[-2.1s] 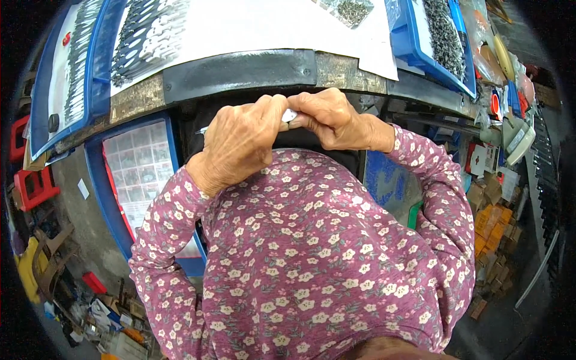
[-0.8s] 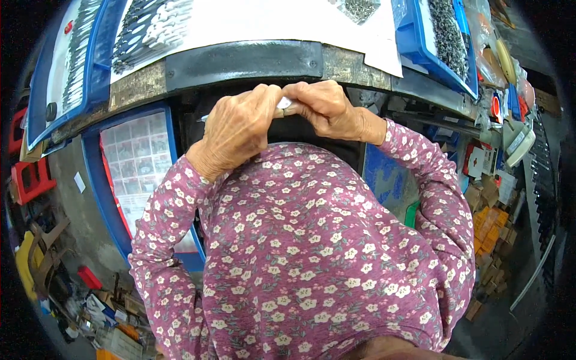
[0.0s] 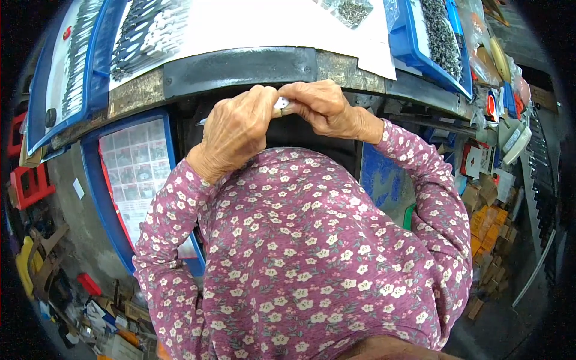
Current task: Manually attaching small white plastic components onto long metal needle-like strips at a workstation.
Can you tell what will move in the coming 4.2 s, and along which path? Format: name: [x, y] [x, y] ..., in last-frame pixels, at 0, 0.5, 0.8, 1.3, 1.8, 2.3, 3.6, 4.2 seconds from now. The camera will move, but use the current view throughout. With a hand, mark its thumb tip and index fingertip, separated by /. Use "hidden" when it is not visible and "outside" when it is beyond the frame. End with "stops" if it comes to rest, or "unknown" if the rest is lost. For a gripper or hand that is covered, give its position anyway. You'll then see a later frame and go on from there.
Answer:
metal compass legs with white plastic head: [279, 104] [311, 79] [320, 65] [325, 59] [333, 45] [329, 21] [321, 22] [332, 33]
left hand: [275, 106]/[270, 101] [304, 86]/[301, 78] [318, 73]/[313, 64] [321, 65]/[317, 57] [332, 50]/[326, 47] [322, 29]/[323, 25] [321, 27]/[315, 20] [343, 20]/[334, 27]
right hand: [287, 109]/[281, 96] [336, 72]/[324, 66] [387, 5]/[384, 4] outside outside outside [339, 14]/[340, 4] [356, 17]/[340, 17]

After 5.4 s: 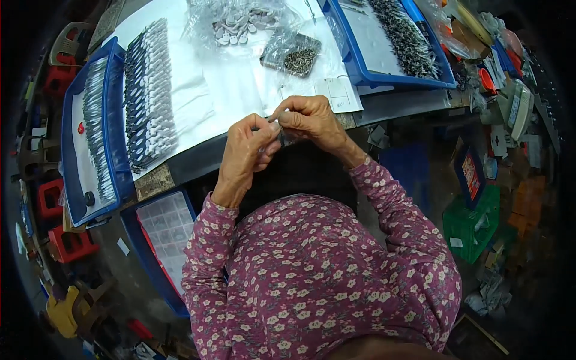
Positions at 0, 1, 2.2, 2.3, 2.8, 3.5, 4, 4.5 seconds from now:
metal compass legs with white plastic head: [273, 126] [267, 140] [265, 129] [263, 129] [248, 126] [250, 125] [255, 127] [245, 137]
left hand: [277, 123]/[270, 135] [267, 142]/[262, 146] [267, 132]/[263, 133] [266, 132]/[262, 133] [248, 131]/[244, 132] [249, 129]/[243, 126] [252, 131]/[248, 126] [246, 143]/[243, 140]
right hand: [283, 112]/[276, 116] [306, 67]/[307, 66] [300, 66]/[301, 63] [299, 67]/[298, 62] [260, 119]/[255, 108] [261, 121]/[250, 110] [267, 122]/[262, 106] [252, 129]/[249, 126]

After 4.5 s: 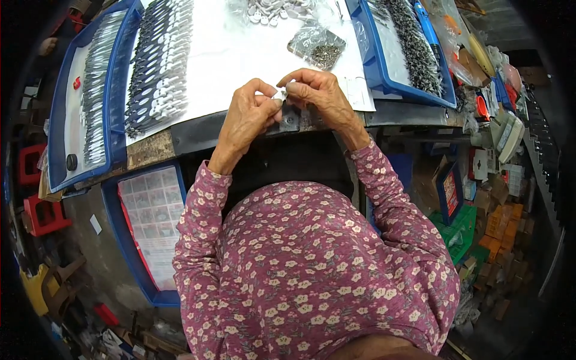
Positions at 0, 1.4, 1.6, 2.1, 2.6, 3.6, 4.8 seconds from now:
metal compass legs with white plastic head: [278, 95] [247, 123] [229, 134] [138, 139] hidden hidden hidden
left hand: [279, 102]/[276, 99] [246, 113]/[245, 124] [226, 129]/[226, 129] [115, 136]/[113, 118] [56, 181]/[55, 173] [70, 183]/[71, 176] [71, 135]/[69, 132]
right hand: [289, 88]/[283, 87] [256, 110]/[251, 109] [238, 135]/[224, 125] [155, 132]/[147, 126] [126, 123]/[122, 117] [135, 145]/[126, 145] [409, 9]/[406, 8]

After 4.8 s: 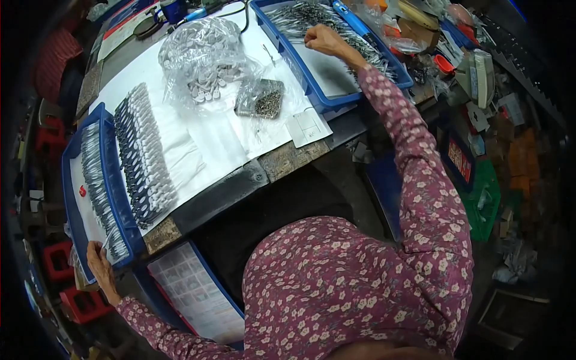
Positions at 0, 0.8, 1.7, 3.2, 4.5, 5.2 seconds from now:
pointed silver metal strip: [105, 244] [100, 243] [189, 234] [208, 239] [189, 213] [186, 217]
silver metal strip with black fitting: hidden hidden [192, 222] [208, 236] [191, 208] [187, 214]
left hand: [101, 250]/[98, 249] [97, 258]/[94, 252] [173, 218]/[178, 214] [200, 220]/[202, 221] [193, 214]/[189, 215] [188, 220]/[186, 220]
right hand: [307, 43]/[306, 42] [301, 45]/[302, 41] [190, 225]/[178, 205] [197, 218]/[194, 214] [201, 118]/[193, 117] [190, 191]/[187, 180]

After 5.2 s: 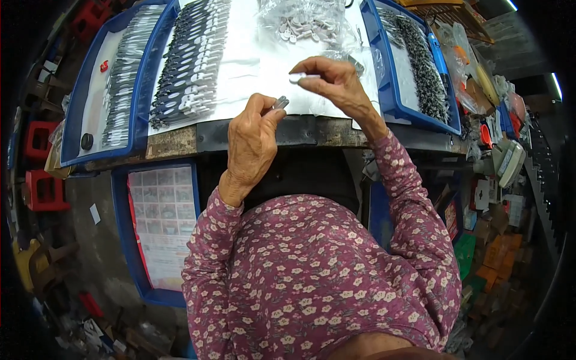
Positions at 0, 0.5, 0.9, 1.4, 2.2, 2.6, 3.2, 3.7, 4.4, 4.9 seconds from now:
pointed silver metal strip: [276, 106] [277, 116] [279, 129] [280, 156] hidden hidden hidden hidden hidden hidden
silver metal strip with black fitting: [282, 103] [283, 113] [283, 127] [283, 154] hidden hidden hidden hidden hidden hidden
small white plastic head with stem: [300, 77] [296, 106] [297, 122] [294, 148] [290, 186] [300, 207] [301, 213] stops
left hand: [278, 111]/[274, 110] [278, 121]/[273, 119] [280, 134]/[274, 133] [278, 159]/[275, 160] [284, 191]/[281, 185] [296, 211]/[293, 204] [297, 217]/[295, 210] stops
right hand: [300, 83]/[295, 72] [298, 116]/[292, 102] [299, 131]/[292, 119] [296, 150]/[291, 146] [296, 191]/[292, 182] [306, 210]/[304, 202] [307, 216]/[304, 210] stops

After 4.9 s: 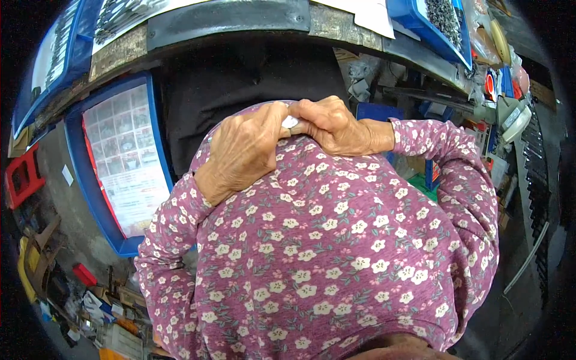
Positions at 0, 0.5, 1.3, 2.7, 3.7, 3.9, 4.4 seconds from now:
small white plastic head with stem: [290, 121] [287, 123] [288, 128] outside outside outside outside
left hand: [284, 130]/[281, 117] [282, 130]/[280, 117] [278, 132]/[273, 130] outside outside outside outside
right hand: [298, 129]/[291, 119] [295, 129]/[286, 118] [293, 134]/[284, 121] outside outside outside outside

